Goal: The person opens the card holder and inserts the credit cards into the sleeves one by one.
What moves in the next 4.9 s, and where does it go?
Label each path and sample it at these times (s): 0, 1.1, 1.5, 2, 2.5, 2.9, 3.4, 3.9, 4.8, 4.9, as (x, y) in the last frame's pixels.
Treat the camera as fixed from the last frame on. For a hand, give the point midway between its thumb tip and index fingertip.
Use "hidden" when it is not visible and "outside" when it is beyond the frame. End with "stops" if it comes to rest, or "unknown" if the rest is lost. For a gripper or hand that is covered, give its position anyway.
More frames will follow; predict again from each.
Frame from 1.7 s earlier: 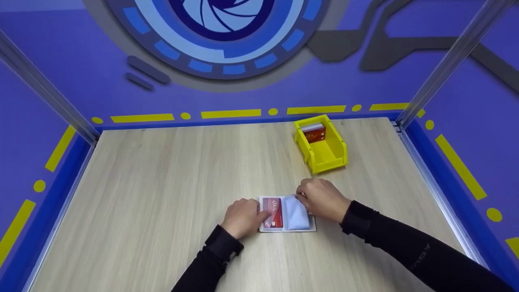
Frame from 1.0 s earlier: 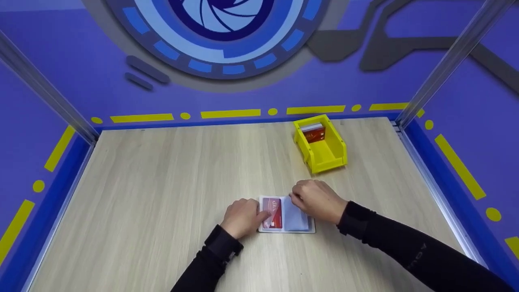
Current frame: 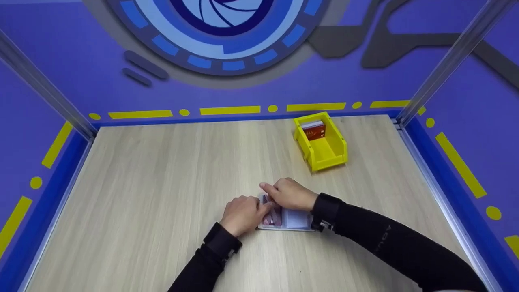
red VIP card: (315, 132) (315, 132) (311, 134) (311, 131) (314, 123) (300, 144) (294, 214) (290, 217) (278, 208) (276, 209)
right hand: (271, 198) (314, 135) (314, 131) (314, 127) (315, 125) (308, 143) (301, 206) (298, 211) (289, 205) (288, 206)

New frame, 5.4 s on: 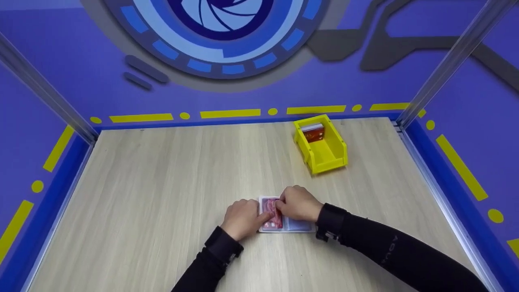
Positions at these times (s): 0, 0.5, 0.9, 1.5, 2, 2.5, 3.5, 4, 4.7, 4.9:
right hand: (285, 210) (296, 205) (294, 204) (295, 202) (292, 200) (281, 199) (269, 200) (278, 172) (318, 134) (315, 135)

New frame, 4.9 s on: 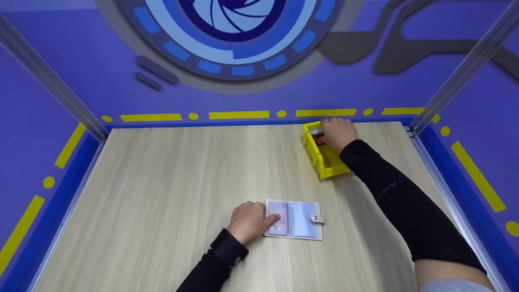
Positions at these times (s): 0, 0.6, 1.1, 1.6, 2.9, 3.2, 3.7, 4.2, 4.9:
red VIP card: (321, 140) (319, 135) (324, 125) (299, 202) (292, 218) (286, 217) (279, 218) stops
right hand: (324, 138) (325, 134) (330, 130) (309, 199) (303, 220) (299, 220) (293, 222) (307, 217) (308, 209)

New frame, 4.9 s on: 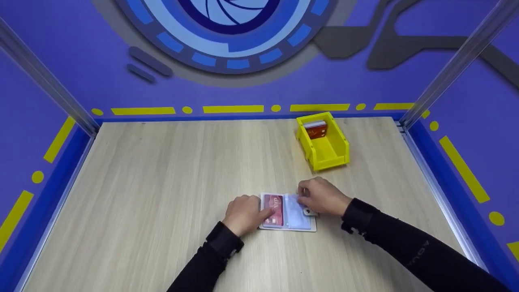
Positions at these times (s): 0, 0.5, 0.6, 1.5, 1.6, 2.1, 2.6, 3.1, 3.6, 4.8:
red VIP card: (317, 131) (317, 131) (317, 131) (317, 131) (317, 131) (317, 131) (317, 131) (315, 131) (315, 128) (293, 215)
right hand: (302, 202) (288, 200) (282, 201) (284, 181) (292, 170) (319, 143) (321, 131) (316, 128) (319, 128) (304, 212)

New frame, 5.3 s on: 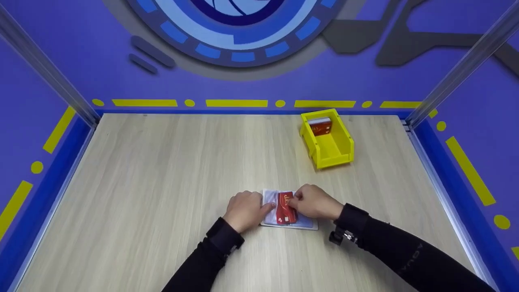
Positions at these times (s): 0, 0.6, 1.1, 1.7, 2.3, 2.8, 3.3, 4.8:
right hand: (296, 209) (287, 210) (296, 201) (296, 201) (300, 202) (307, 205) (300, 199) (322, 142)

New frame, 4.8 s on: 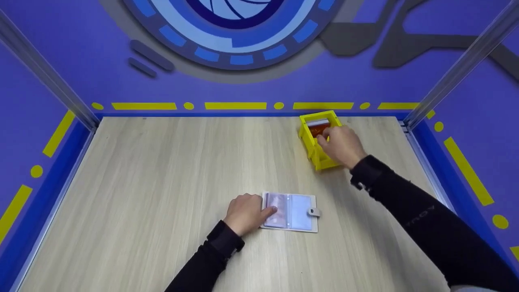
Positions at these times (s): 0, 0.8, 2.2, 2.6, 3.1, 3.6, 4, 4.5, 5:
red VIP card: (319, 130) (317, 131) (299, 189) (299, 212) (294, 211) (286, 210) (280, 210) (275, 210) (275, 210)
right hand: (321, 143) (322, 131) (310, 185) (309, 210) (304, 210) (296, 210) (294, 212) (296, 205) (302, 202)

